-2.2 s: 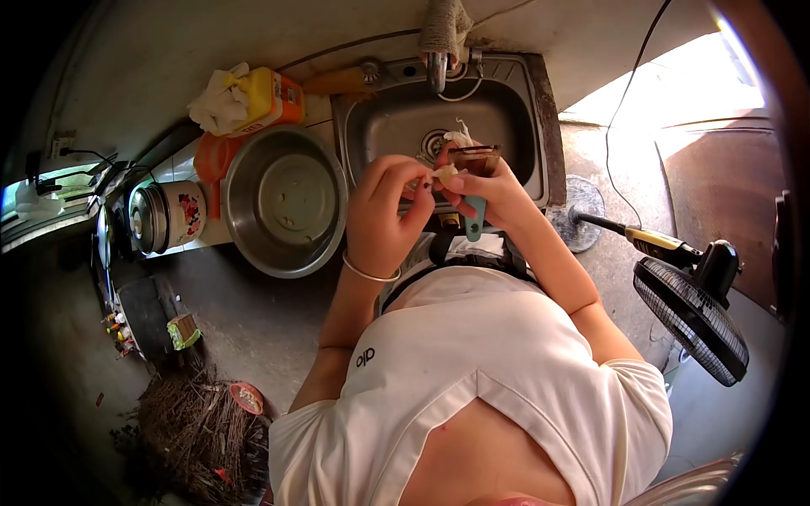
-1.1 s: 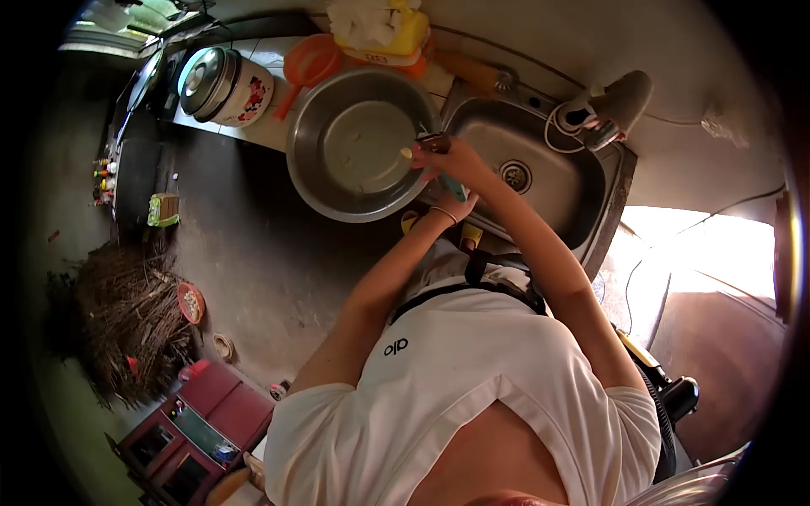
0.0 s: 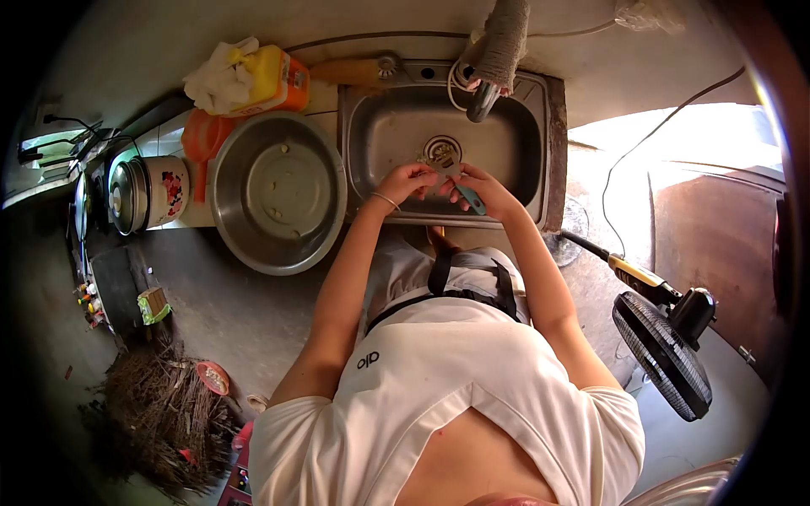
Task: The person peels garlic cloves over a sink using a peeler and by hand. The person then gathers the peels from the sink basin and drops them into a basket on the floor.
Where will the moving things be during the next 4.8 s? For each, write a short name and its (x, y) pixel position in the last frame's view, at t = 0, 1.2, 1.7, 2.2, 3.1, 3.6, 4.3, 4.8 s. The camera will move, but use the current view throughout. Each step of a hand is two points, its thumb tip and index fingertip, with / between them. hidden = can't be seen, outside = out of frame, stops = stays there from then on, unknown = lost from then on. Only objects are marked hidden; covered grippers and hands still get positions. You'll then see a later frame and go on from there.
teal-handled peeler: (463, 192) (532, 88) hidden hidden hidden hidden hidden hidden
bunch of garlic peels: (442, 153) (442, 153) (442, 153) (442, 153) (421, 192) stops
left hand: (436, 179)/(435, 183) (397, 154)/(403, 157) (393, 119)/(394, 109) (429, 173)/(425, 166) (417, 163)/(421, 150) (418, 187)/(420, 180) (418, 187)/(418, 188) (392, 163)/(386, 157)
right hand: (457, 177)/(449, 177) (526, 98)/(530, 85) (465, 157)/(463, 142) (451, 173)/(450, 167) (440, 193)/(429, 186) (435, 179)/(431, 170) (452, 169)/(461, 161) (449, 172)/(453, 165)

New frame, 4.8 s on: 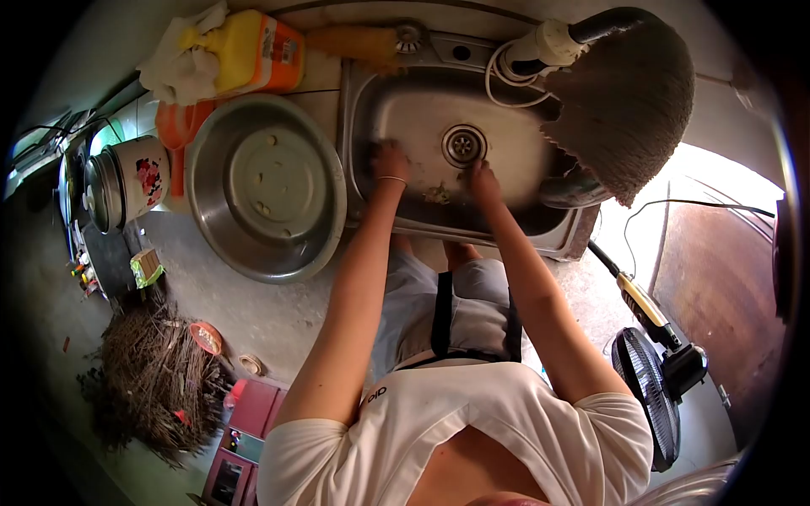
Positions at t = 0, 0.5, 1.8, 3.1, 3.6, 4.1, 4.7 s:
bunch of garlic peels: (437, 195) (431, 202) (419, 207) (419, 201) (402, 239) (387, 252) (394, 247)
left hand: (405, 155)/(398, 147) (442, 184)/(438, 188) (419, 181)/(431, 178) (417, 176)/(430, 175) (406, 209)/(404, 230) (389, 226)/(390, 244) (397, 219)/(397, 238)
right hand: (471, 173)/(477, 164) (434, 204)/(430, 195) (455, 193)/(452, 189) (463, 187)/(462, 178) (416, 159)/(411, 156) (411, 178)/(407, 173) (461, 174)/(461, 162)

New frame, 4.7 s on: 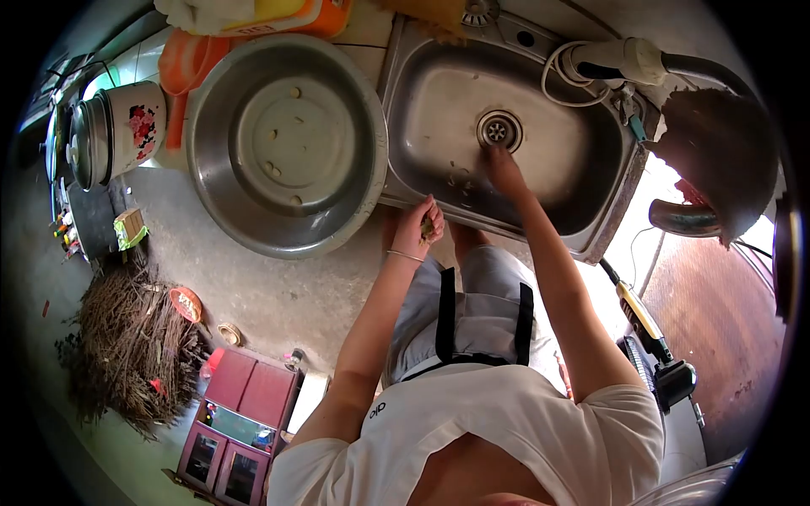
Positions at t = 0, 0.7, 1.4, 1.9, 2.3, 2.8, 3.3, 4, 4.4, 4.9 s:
bunch of garlic peels: (428, 228) (429, 211) (439, 230) (412, 226) (404, 237) (418, 249) (390, 284) (218, 362) (162, 346) (129, 330)
left hand: (428, 197)/(426, 218) (422, 189)/(435, 190) (449, 202)/(455, 199) (418, 206)/(419, 204) (407, 216)/(417, 211) (417, 228)/(428, 229) (391, 262)/(401, 263) (208, 353)/(207, 346) (154, 339)/(152, 336) (125, 327)/(123, 324)
right hand: (489, 159)/(490, 147) (471, 207)/(466, 204) (476, 222)/(460, 218) (479, 160)/(468, 154) (458, 184)/(449, 177) (476, 228)/(474, 216) (457, 230)/(455, 220) (191, 362)/(192, 357) (149, 349)/(148, 348) (120, 335)/(119, 336)

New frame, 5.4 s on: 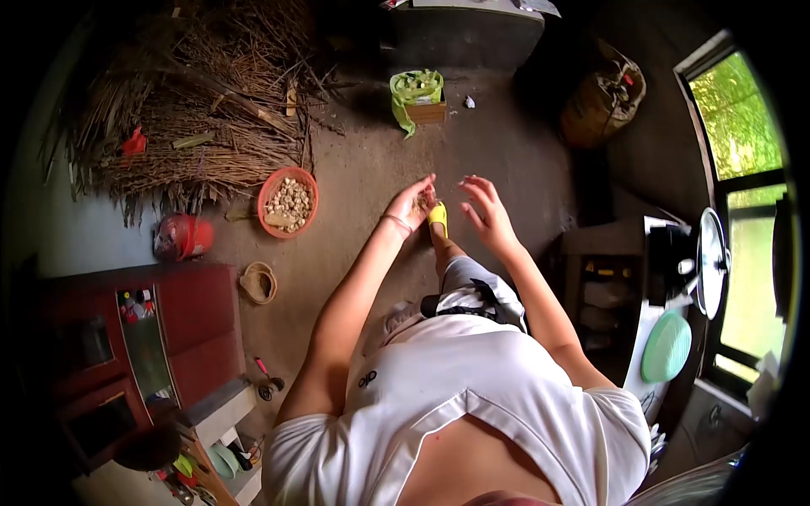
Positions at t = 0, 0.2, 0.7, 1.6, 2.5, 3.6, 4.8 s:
bunch of garlic peels: (423, 200) (401, 133) (405, 82) (400, 95) (415, 82) stops
left hand: (424, 181)/(431, 178) (395, 91)/(404, 88) (396, 34)/(404, 31) (394, 42)/(403, 44) (389, 26)/(404, 30) (375, 20)/(390, 28) (398, 18)/(407, 9)
right hand: (463, 207)/(463, 188) (447, 104)/(441, 106) (396, 34)/(387, 23) (394, 33)/(393, 28) (397, 30)/(391, 21) (398, 25)/(386, 14) (414, 23)/(406, 22)

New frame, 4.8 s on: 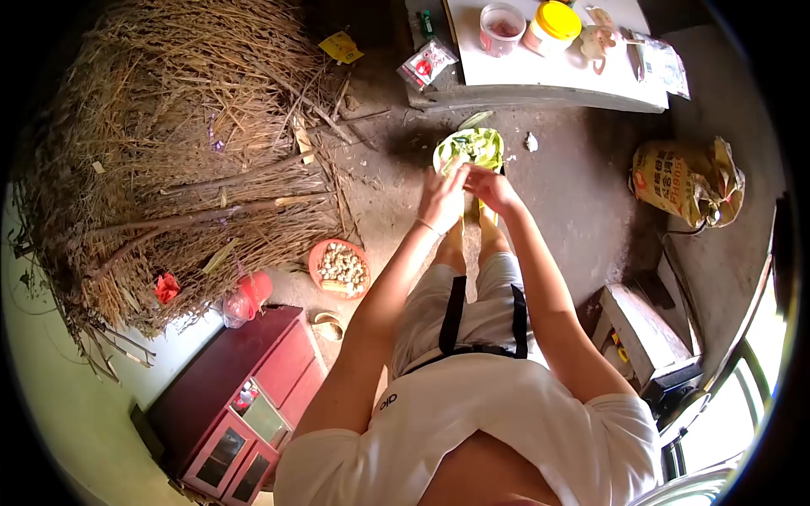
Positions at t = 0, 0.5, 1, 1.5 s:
left hand: (450, 189)/(464, 165) (434, 195)/(439, 171) (524, 297)/(534, 282) (501, 505)/(489, 505)
right hand: (477, 183)/(461, 163) (509, 259)/(502, 229) (506, 410)/(517, 403) (484, 501)/(489, 500)

